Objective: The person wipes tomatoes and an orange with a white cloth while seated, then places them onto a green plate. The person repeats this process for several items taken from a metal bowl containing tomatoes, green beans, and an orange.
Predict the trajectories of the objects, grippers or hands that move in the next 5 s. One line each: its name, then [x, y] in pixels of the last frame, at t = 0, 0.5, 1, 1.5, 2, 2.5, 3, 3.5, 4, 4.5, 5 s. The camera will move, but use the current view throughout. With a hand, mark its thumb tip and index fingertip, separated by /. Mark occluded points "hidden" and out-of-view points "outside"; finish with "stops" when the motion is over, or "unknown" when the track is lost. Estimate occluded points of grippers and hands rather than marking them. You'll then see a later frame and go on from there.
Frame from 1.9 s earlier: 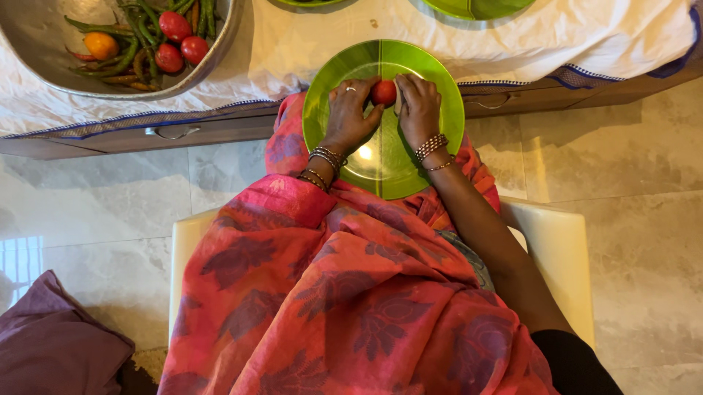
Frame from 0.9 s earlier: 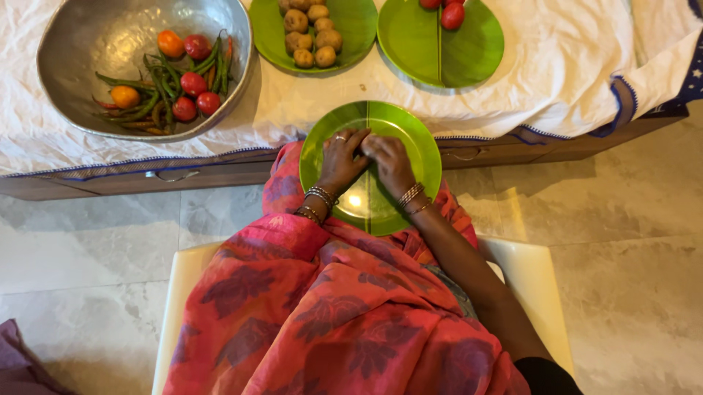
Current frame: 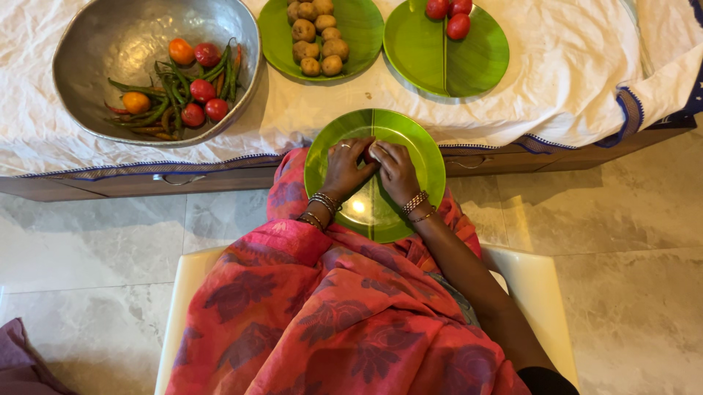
red tomato: [370, 156] [372, 153] [374, 150] [370, 151] [373, 151] [376, 152] [375, 153] [373, 154] [374, 160] [366, 151] [353, 142]
small white cloth: [377, 149] [374, 147] [387, 146] [379, 147] [371, 148] [389, 146] [376, 147] [380, 148] [383, 150] [386, 151] [392, 145]
left hand: [376, 165]/[372, 137] [374, 165]/[373, 138] [373, 165]/[373, 134] [373, 165]/[372, 136] [374, 163]/[372, 134] [379, 169]/[375, 136] [373, 167]/[373, 138] [376, 170]/[372, 134] [381, 177]/[371, 136] [379, 165]/[365, 139] [357, 154]/[353, 133]
right hand: [384, 165]/[373, 147] [378, 163]/[366, 153] [396, 159]/[385, 139] [387, 158]/[375, 148] [381, 165]/[368, 152] [399, 161]/[388, 138] [380, 164]/[367, 151] [394, 158]/[384, 139] [394, 161]/[382, 146] [394, 170]/[382, 151] [356, 161]/[355, 135]

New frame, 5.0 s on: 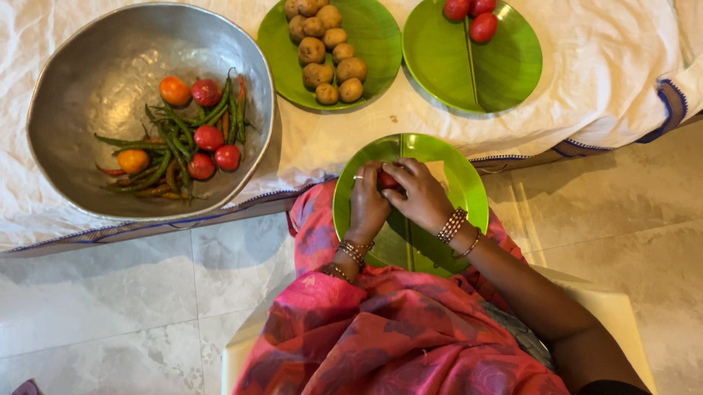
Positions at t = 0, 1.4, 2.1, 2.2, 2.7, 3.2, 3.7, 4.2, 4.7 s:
red tomato: [388, 179] [446, 38] [460, 26] stops
small orange tomato: [175, 91] [175, 91] [175, 91] [175, 91] [175, 91] [175, 91] [175, 91] [184, 72] [205, 18]
small white cloth: [434, 174] [434, 174] [434, 174] [422, 173] [406, 165] [406, 161] [405, 157] [406, 153] [410, 153]
left hand: [387, 184]/[382, 163] [399, 181]/[391, 157] [395, 181]/[388, 160] [394, 182]/[387, 161] [390, 176]/[387, 161] [368, 139]/[356, 119] [192, 62]/[165, 45] [185, 63]/[160, 50] [184, 18]/[181, 10]
right hand: [389, 194]/[385, 167] [454, 53]/[446, 31] [417, 178]/[407, 158] [411, 200]/[406, 173] [394, 181]/[393, 170] [397, 181]/[390, 166] [396, 178]/[392, 162] [399, 182]/[394, 162] [402, 183]/[396, 162]

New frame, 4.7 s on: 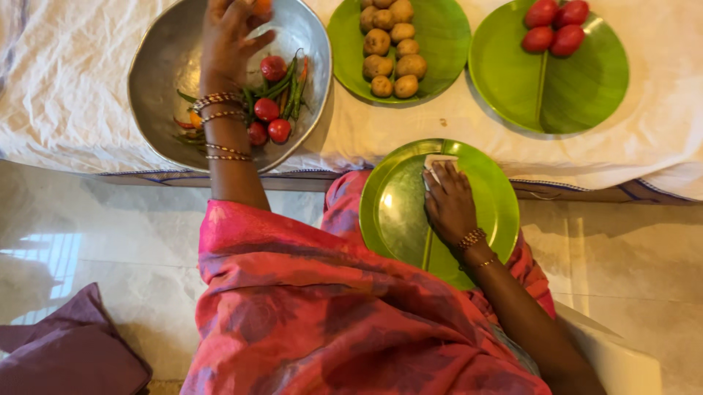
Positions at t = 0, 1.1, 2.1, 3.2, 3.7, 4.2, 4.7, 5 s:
small orange tomato: [259, 8] hidden [437, 193] [431, 192] [433, 194] stops
small white cloth: [439, 166] [427, 173] [450, 174] [440, 172] [437, 176] [448, 169] [424, 180] [441, 170]
left hand: [246, 5]/outside [431, 198]/[427, 172] [439, 204]/[429, 169] [434, 199]/[425, 168] [434, 199]/[425, 171] [437, 201]/[429, 165] [423, 196]/[420, 177] [436, 204]/[428, 171]
right hand: [428, 194]/[426, 172] [439, 199]/[425, 188] [454, 192]/[447, 173] [446, 197]/[436, 182] [441, 197]/[432, 186] [454, 192]/[445, 173] [428, 208]/[417, 194] [449, 193]/[439, 174]

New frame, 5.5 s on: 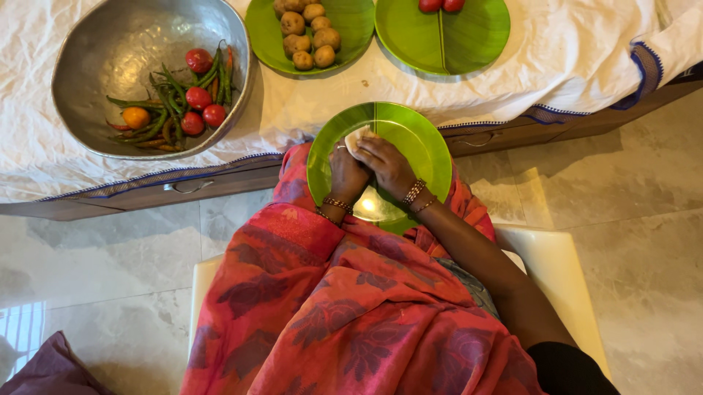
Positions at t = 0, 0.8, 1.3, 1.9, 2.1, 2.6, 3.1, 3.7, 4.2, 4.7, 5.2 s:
small white cloth: [358, 139] [380, 132] [374, 130] [375, 134] [375, 133] [384, 132] [367, 134] [373, 132] [381, 131] [366, 136] [384, 134]
left hand: [370, 157]/[363, 137] [378, 158]/[359, 134] [376, 157]/[358, 136] [368, 163]/[364, 131] [378, 158]/[364, 132] [376, 161]/[365, 138] [372, 157]/[363, 135] [378, 158]/[368, 138] [381, 164]/[373, 135] [376, 164]/[367, 144] [384, 164]/[369, 135]
right hand: [374, 159]/[358, 150] [392, 147]/[378, 131] [390, 149]/[375, 134] [389, 145]/[381, 126] [388, 144]/[381, 126] [395, 142]/[392, 124] [380, 154]/[366, 143] [385, 147]/[376, 131] [394, 145]/[379, 131] [377, 155]/[363, 148] [393, 154]/[382, 135]

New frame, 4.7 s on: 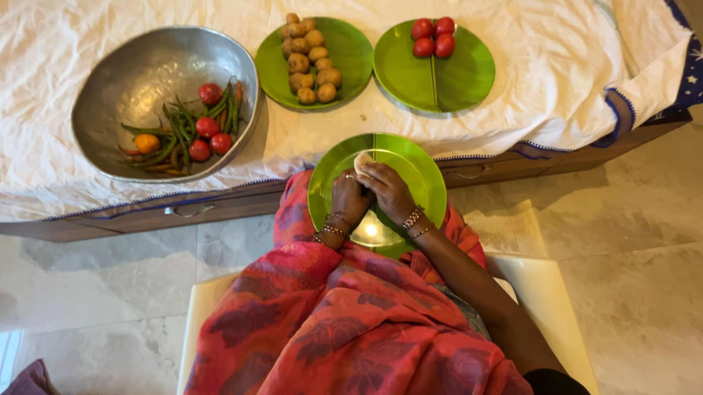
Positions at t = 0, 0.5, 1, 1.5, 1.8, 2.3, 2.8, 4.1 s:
small white cloth: [364, 163] [380, 163] [368, 164] [360, 176] [371, 163] [356, 176] [378, 160] [380, 162]
right hand: [373, 182]/[361, 174] [388, 181]/[378, 164] [380, 177]/[368, 169] [371, 184]/[362, 183] [384, 177]/[372, 167] [367, 190]/[356, 181] [390, 177]/[378, 160] [389, 174]/[378, 161]

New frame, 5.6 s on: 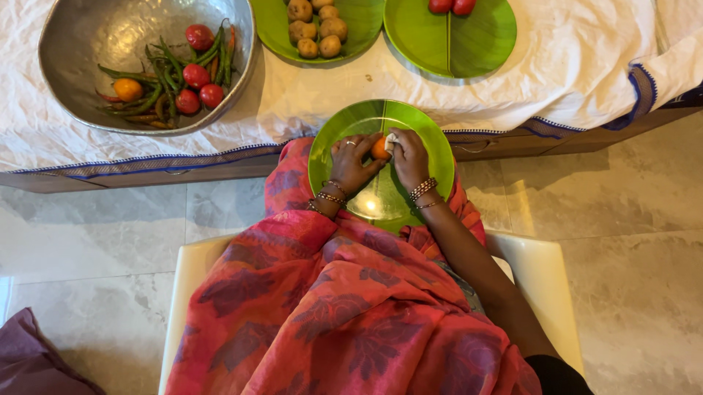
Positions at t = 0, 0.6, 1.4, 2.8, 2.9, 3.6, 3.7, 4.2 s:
small orange tomato: [381, 147] [383, 147] [383, 147] [375, 143] [375, 144] [369, 145] stops
left hand: [384, 164]/[378, 135] [385, 164]/[379, 134] [386, 163]/[379, 133] [381, 158]/[368, 130] [381, 158]/[368, 130] [380, 158]/[361, 134] stops
right hand: [397, 144]/[391, 129] [404, 138]/[401, 125] [401, 133]/[407, 129] [386, 143]/[382, 128] [387, 144]/[383, 129] [388, 151]/[377, 130] stops

